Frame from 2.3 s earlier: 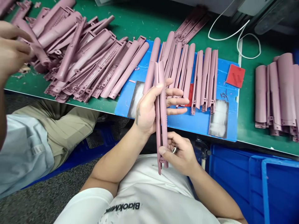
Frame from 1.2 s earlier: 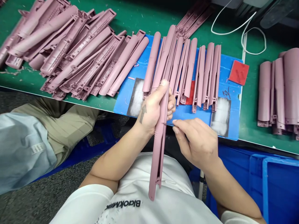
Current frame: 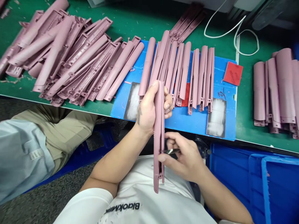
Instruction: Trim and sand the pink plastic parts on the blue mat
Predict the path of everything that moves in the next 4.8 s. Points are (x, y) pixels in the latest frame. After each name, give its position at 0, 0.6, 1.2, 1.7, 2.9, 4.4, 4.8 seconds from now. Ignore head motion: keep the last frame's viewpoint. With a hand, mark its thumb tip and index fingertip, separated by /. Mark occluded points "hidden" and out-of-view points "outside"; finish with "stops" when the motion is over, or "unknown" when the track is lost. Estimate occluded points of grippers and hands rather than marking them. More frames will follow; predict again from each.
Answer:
pink hinged plastic shell: (159, 136) (162, 143) (159, 144) (163, 140) (272, 79) (242, 93) (242, 93)
pink hinged plastic shell: hidden hidden hidden hidden hidden (156, 145) (159, 138)
small metal trimming knife: (170, 151) (179, 105) (171, 118) (171, 153) (263, 70) (176, 158) (176, 156)
left hand: (154, 72)/(165, 94) (162, 85)/(173, 103) (164, 85)/(174, 104) (166, 83)/(176, 102) (182, 115)/(177, 109) (152, 77)/(164, 86) (158, 84)/(166, 90)
right hand: (157, 154)/(161, 141) (183, 111)/(178, 104) (182, 121)/(173, 118) (180, 152)/(175, 147) (256, 70)/(261, 80) (153, 157)/(156, 152) (154, 154)/(163, 151)

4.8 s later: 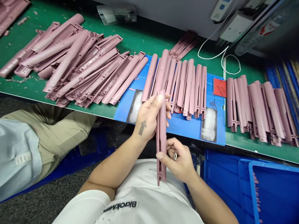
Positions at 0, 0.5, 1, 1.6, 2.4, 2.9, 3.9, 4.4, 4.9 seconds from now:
pink hinged plastic shell: (161, 138) (159, 139) (160, 139) (161, 139) (158, 141) (158, 139) (154, 129) (160, 133) (160, 112)
small metal trimming knife: (176, 156) (174, 152) (176, 154) (177, 154) (168, 142) (167, 147) (164, 194) (169, 153) (172, 146)
left hand: (164, 93)/(168, 98) (151, 88)/(166, 100) (156, 90)/(166, 101) (157, 90)/(168, 101) (164, 90)/(171, 105) (165, 87)/(170, 102) (155, 73)/(165, 89) (156, 73)/(168, 89) (158, 87)/(165, 93)
right hand: (156, 153)/(163, 151) (159, 149)/(158, 144) (160, 152)/(154, 145) (160, 153)/(155, 145) (172, 143)/(169, 140) (173, 149)/(167, 146) (167, 187)/(161, 184) (158, 155)/(157, 153) (160, 145)/(167, 143)

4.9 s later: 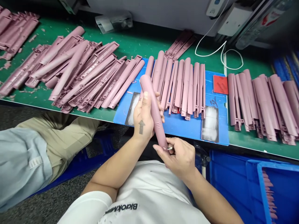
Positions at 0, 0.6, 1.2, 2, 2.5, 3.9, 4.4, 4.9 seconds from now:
pink hinged plastic shell: (154, 113) (159, 126) (158, 125) (161, 129) (164, 129) (160, 127) (159, 126) (161, 127)
small metal trimming knife: (169, 148) (171, 142) (171, 143) (171, 141) (175, 142) (176, 140) (168, 130) (166, 131)
left hand: (148, 89)/(159, 95) (144, 89)/(163, 95) (156, 92)/(166, 94) (167, 96)/(168, 99) (164, 98)/(171, 101) (170, 100)/(169, 92) (171, 101)/(167, 90) (175, 102)/(173, 96)
right hand: (156, 147)/(164, 145) (159, 144)/(163, 148) (158, 147)/(166, 149) (163, 141)/(163, 148) (165, 143)/(168, 148) (173, 143)/(169, 141) (174, 133)/(170, 129) (175, 134)/(169, 131)

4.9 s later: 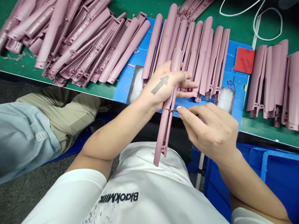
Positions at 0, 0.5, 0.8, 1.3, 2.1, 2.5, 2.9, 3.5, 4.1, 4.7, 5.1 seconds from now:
pink hinged plastic shell: (168, 107) (171, 104) (171, 99) (168, 95) (173, 99) (176, 97) (179, 93) (177, 100) stops
small metal trimming knife: (175, 111) (174, 125) (171, 133) (167, 155) (191, 124) (183, 125) (184, 126) (180, 116) (174, 130) (171, 139) (168, 151)
left hand: (190, 75)/(187, 66) (196, 73)/(193, 65) (195, 73)/(196, 55) (191, 65)/(187, 44) (199, 59)/(198, 49) (203, 31)/(193, 55) (200, 40)/(174, 60) (196, 55)/(180, 61) (193, 59)/(179, 63) (192, 62)/(181, 63) (193, 60)/(182, 62)
right hand: (185, 115)/(178, 111) (185, 127)/(178, 123) (180, 137)/(175, 131) (175, 160)/(168, 153) (183, 128)/(183, 125) (169, 128)/(175, 131) (175, 127)/(178, 124) (191, 122)/(185, 118) (185, 137)/(180, 128) (182, 147)/(175, 138) (179, 154)/(172, 147)

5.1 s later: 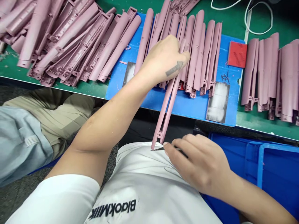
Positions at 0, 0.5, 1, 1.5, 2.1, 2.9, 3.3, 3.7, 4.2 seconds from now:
pink hinged plastic shell: (169, 95) (187, 92) (220, 80) (221, 82) (138, 108) (148, 137) (149, 135) (151, 135) (153, 135)
small metal trimming knife: (163, 148) (194, 114) (207, 108) (210, 107) (188, 155) (172, 89) (168, 106) (167, 116) (163, 127)
left hand: (185, 54)/(173, 55) (210, 42)/(182, 69) (191, 116)/(186, 129) (177, 125)/(189, 108) (109, 56)/(144, 72) (152, 86)/(162, 109) (157, 84)/(164, 106) (161, 89)/(165, 100) (160, 87)/(168, 97)
right hand: (174, 150)/(167, 144) (179, 110)/(176, 116) (196, 103)/(190, 106) (201, 100)/(194, 103) (179, 155)/(168, 153) (178, 92)/(173, 89) (176, 103)/(170, 102) (171, 115)/(168, 112) (166, 126)/(167, 122)

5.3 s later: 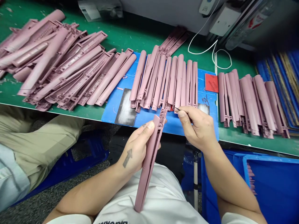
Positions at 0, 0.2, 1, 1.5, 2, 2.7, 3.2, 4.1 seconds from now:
pink hinged plastic shell: (150, 159) (147, 158) (156, 165) (162, 119) (166, 92) (169, 80) stops
small metal trimming knife: (178, 110) (206, 119) (198, 136) (230, 134) (233, 122) (229, 124) (229, 123) (194, 115)
left hand: (155, 120)/(164, 124) (152, 117)/(159, 118) (189, 147)/(179, 145) unknown
right hand: (180, 112)/(175, 112) (197, 126)/(191, 120) (191, 138)/(176, 135) (222, 128)/(209, 138) (224, 118)/(230, 119) (218, 118)/(223, 121) (216, 116)/(221, 114) (190, 110)/(191, 104)

